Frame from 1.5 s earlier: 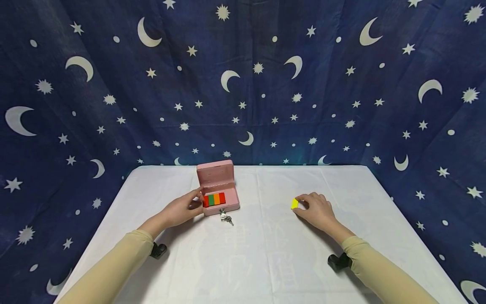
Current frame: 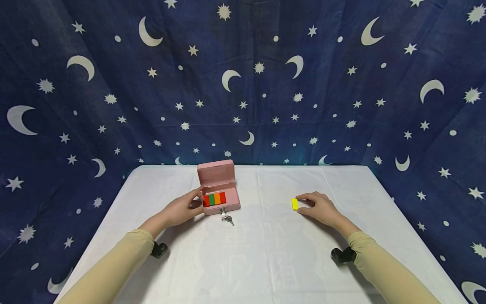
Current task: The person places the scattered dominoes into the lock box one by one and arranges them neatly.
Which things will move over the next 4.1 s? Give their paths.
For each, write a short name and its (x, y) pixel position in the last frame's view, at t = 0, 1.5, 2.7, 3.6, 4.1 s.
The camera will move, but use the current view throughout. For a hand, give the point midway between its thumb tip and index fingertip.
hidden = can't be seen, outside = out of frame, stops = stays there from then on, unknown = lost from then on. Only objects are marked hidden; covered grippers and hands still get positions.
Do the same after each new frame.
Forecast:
yellow domino: (295, 203) (295, 203) (294, 203) (277, 191) (268, 189)
right hand: (300, 205) (299, 205) (297, 206) (279, 193) (270, 191)

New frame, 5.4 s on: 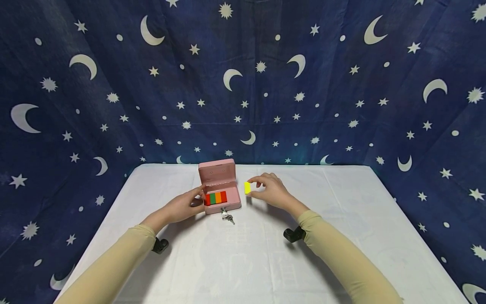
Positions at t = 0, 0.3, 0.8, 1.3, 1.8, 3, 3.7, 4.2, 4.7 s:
yellow domino: (248, 187) (242, 187) (235, 187) (231, 188) (228, 191) (229, 194) stops
right hand: (250, 189) (245, 188) (237, 188) (233, 189) (230, 192) (231, 195) stops

